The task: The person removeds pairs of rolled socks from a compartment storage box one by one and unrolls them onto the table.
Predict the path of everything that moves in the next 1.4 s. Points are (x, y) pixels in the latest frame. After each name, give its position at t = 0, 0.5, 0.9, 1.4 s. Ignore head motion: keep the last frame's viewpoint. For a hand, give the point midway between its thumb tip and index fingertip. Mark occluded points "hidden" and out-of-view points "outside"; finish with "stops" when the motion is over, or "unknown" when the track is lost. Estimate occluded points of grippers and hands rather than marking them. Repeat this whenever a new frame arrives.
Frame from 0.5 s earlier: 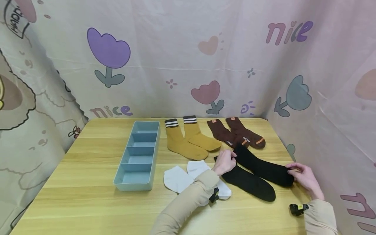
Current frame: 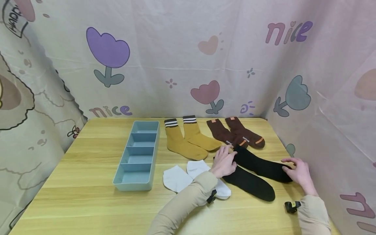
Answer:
left hand: (233, 160) (235, 163) (238, 169) (237, 166)
right hand: (281, 167) (273, 170) (276, 174) (276, 172)

